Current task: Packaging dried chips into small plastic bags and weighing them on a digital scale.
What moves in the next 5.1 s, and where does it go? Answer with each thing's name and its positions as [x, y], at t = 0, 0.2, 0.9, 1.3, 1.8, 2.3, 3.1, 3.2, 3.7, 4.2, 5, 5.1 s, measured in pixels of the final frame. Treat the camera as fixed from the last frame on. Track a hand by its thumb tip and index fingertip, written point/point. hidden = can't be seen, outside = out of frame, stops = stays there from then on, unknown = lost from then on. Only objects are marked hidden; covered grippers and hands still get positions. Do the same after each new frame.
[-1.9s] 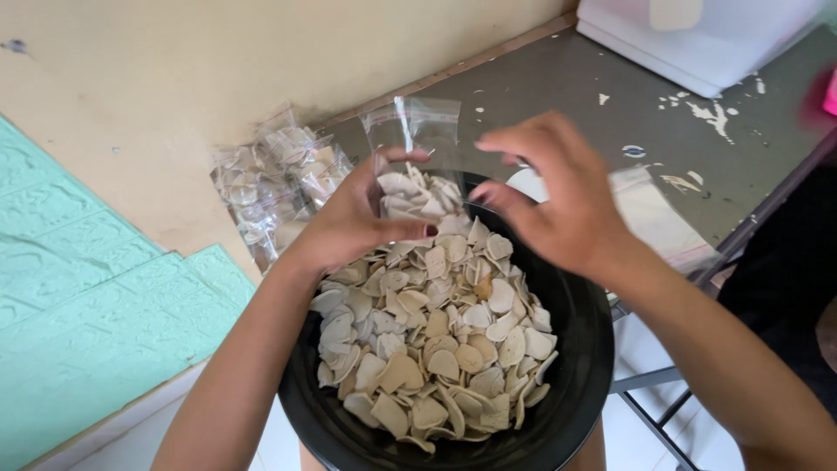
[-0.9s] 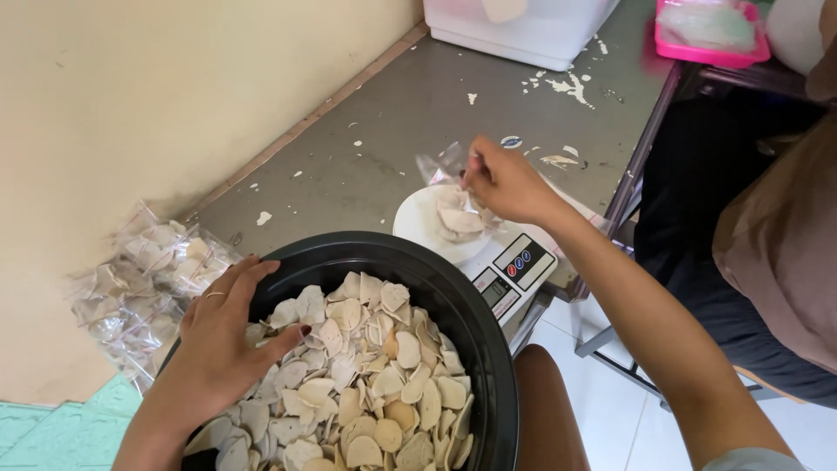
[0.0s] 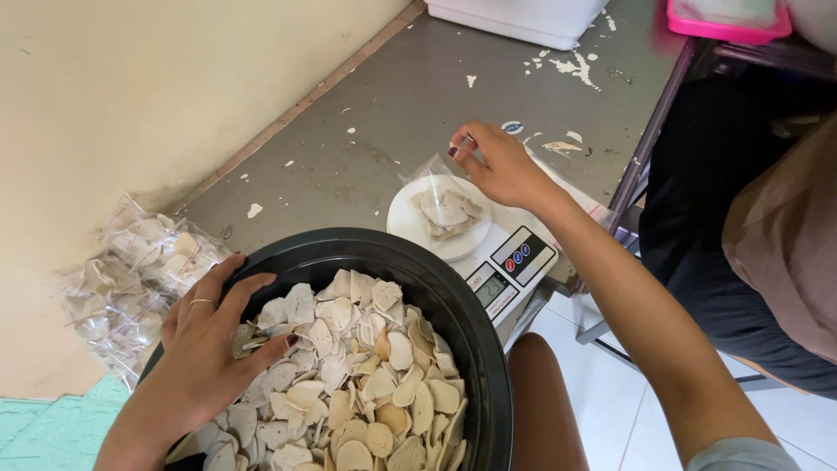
clear plastic bag filled with chips: [445, 207] [445, 207] [440, 210] [412, 165] [197, 285] [42, 291] [193, 275] [196, 272] [222, 275] [145, 222] [191, 188] [192, 188]
metal spoon: hidden hidden hidden hidden [236, 277] [389, 327] [392, 329] [396, 327] [398, 331] [399, 327] [411, 325] [412, 324]
left hand: [284, 336]/[275, 281] [282, 338]/[277, 286] [287, 345]/[281, 296] [285, 342]/[262, 280] [262, 331]/[204, 249] [86, 330]/[13, 279] [204, 297]/[183, 283] [207, 296]/[181, 282] [239, 304]/[230, 289] [149, 234]/[116, 219] [189, 192]/[155, 179] [187, 192]/[150, 184]
right hand: [458, 152]/[457, 149] [465, 148]/[463, 148] [431, 188]/[440, 179] [419, 150]/[430, 142] [194, 295]/[208, 283] [416, 237]/[397, 275] [410, 267]/[402, 298] [413, 266]/[406, 298] [417, 271]/[407, 300] [420, 265]/[412, 299] [435, 263]/[430, 302] [436, 263]/[432, 301]

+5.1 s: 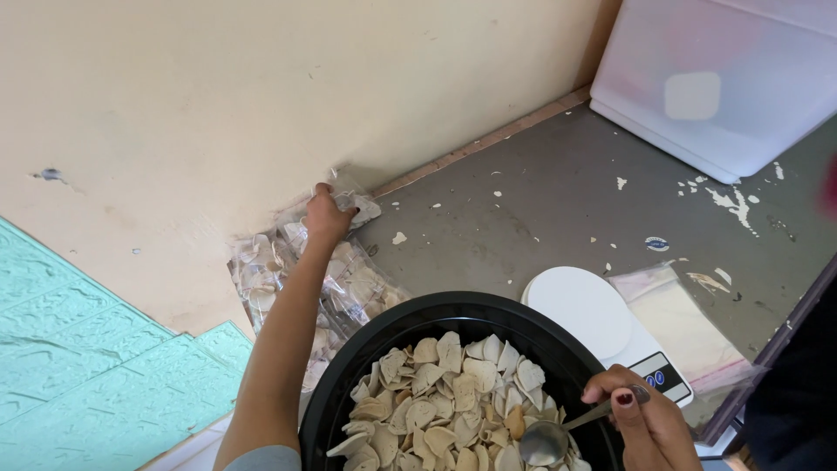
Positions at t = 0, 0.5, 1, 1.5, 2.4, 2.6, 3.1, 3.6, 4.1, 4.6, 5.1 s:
metal spoon: [570, 424] [579, 428] [715, 441] outside outside outside outside [555, 407] [554, 400] [544, 400] [542, 405]
small clear plastic bag: hidden hidden hidden [704, 351] [781, 406] [782, 422] outside [486, 409] [480, 391] [468, 391] [479, 426]
left hand: [355, 208]/[330, 192] [358, 196]/[325, 178] outside outside/[415, 470] outside outside outside/[433, 442] [490, 451]/[501, 391] [467, 417]/[474, 357] [471, 426]/[461, 380] [467, 421]/[477, 353]
right hand: [621, 382]/[589, 407] [627, 390]/[586, 406] outside/[809, 456] [764, 426]/[755, 426] [784, 439]/[783, 441] [750, 460]/[749, 463] outside [524, 406]/[535, 392] [521, 394]/[530, 398] [517, 393]/[527, 402] [519, 404]/[520, 408]

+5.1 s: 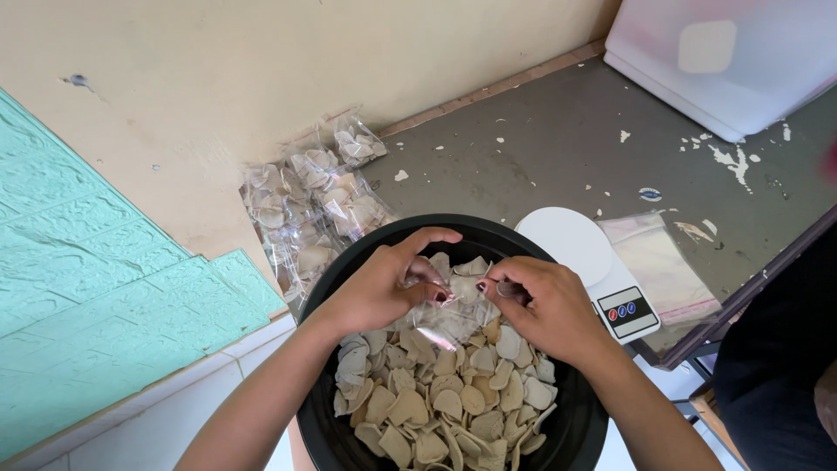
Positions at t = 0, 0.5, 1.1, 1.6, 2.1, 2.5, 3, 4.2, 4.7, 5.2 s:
metal spoon: [510, 290] [506, 308] [507, 312] [507, 313] [528, 296] [529, 296] [533, 297] [500, 326] [541, 286] [512, 269]
small clear plastic bag: [455, 307] [464, 301] [473, 302] [463, 306] [467, 278] [468, 271] [466, 271] [449, 309] [441, 263] [435, 272]
left hand: [444, 298]/[458, 245] [451, 303]/[460, 257] [459, 310]/[472, 277] [477, 343]/[488, 267] [435, 269]/[432, 248] [416, 236]/[415, 222] [425, 285]/[437, 245] [441, 293]/[456, 294] [431, 265]/[431, 266] [425, 256]/[431, 257]
right hand: [490, 290]/[490, 292] [495, 307]/[478, 306] [492, 319]/[472, 308] [481, 322]/[470, 302] [485, 311]/[492, 248] [479, 314]/[492, 244] [484, 317]/[495, 244] [490, 327]/[445, 303] [575, 271]/[541, 258] [559, 233]/[539, 248]

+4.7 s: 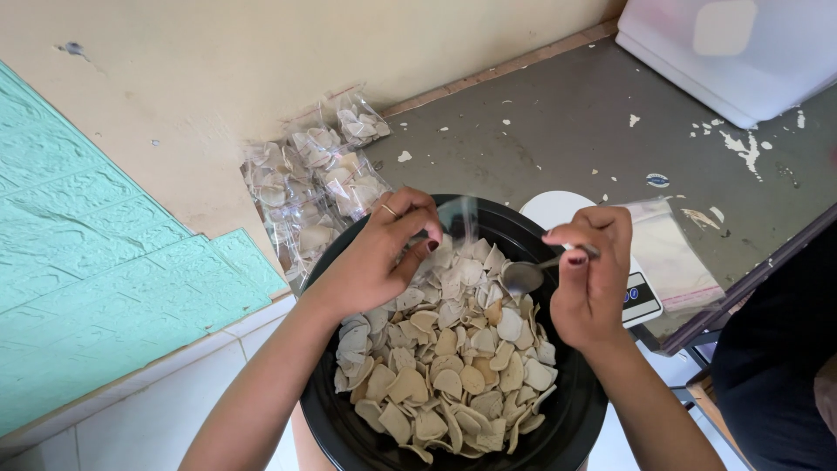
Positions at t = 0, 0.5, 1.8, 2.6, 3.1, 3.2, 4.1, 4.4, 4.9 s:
metal spoon: [547, 266] [517, 249] [511, 252] [531, 241] [518, 232] [505, 240] [501, 250] [533, 269] [512, 267]
small clear plastic bag: [445, 242] [438, 251] [435, 256] [422, 268] [426, 269] [428, 269] [424, 236] stops
left hand: [435, 244]/[435, 245] [429, 234]/[435, 236] [421, 232]/[426, 230] [412, 241]/[421, 243] [433, 251]/[438, 248] [435, 248]/[438, 246] [413, 218]/[413, 216] stops
right hand: [583, 251]/[548, 237] [567, 213]/[545, 229] [552, 230]/[539, 225] [597, 219]/[598, 203] [591, 215]/[588, 204] [569, 224]/[563, 216] [549, 220]/[528, 230] [571, 214]/[558, 232] [557, 221]/[538, 240]

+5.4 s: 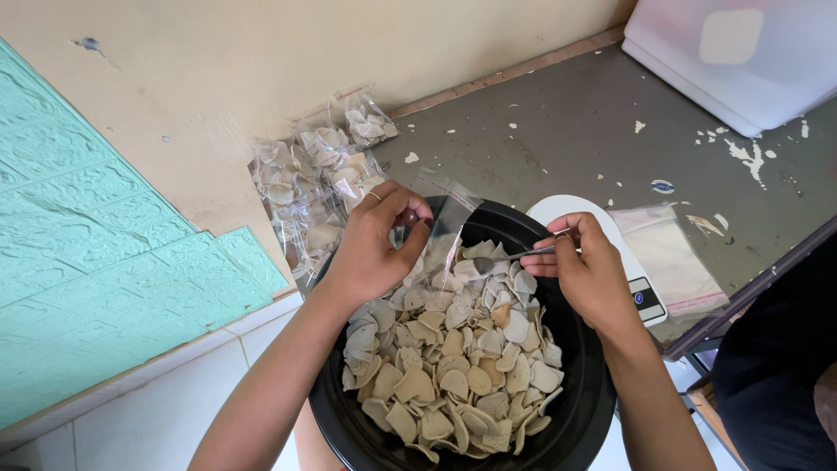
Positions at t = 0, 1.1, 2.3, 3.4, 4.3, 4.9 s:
metal spoon: [513, 258] [508, 275] [537, 249] [533, 257] [529, 263] [510, 272]
small clear plastic bag: [438, 239] [438, 241] [443, 256] stops
left hand: [425, 225]/[428, 220] [427, 226]/[429, 223] [435, 242]/[439, 240] stops
right hand: [566, 237]/[549, 231] [550, 235]/[528, 250] [615, 212]/[607, 202] [595, 209]/[562, 230] [563, 216]/[544, 238] [556, 219]/[534, 238]

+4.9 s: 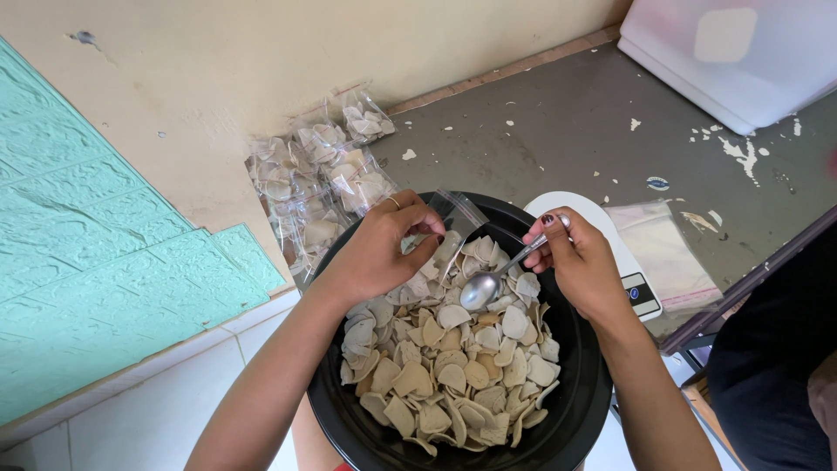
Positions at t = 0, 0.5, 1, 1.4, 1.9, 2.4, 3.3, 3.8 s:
metal spoon: [507, 267] [499, 272] [499, 282] [484, 284] [478, 284] [470, 305] [492, 294] [537, 228]
left hand: [439, 240]/[442, 234] [438, 239]/[441, 235] [439, 239]/[442, 235] [438, 240]/[441, 236] [439, 239]/[442, 235] [440, 241]/[445, 235] [438, 240]/[441, 236] [443, 256]/[453, 252]
right hand: [553, 215]/[531, 234] [541, 222]/[523, 242] [538, 224]/[522, 246] [527, 232]/[510, 252] [515, 244]/[497, 260] [502, 263]/[485, 266] [530, 243]/[522, 233] [623, 197]/[610, 201]

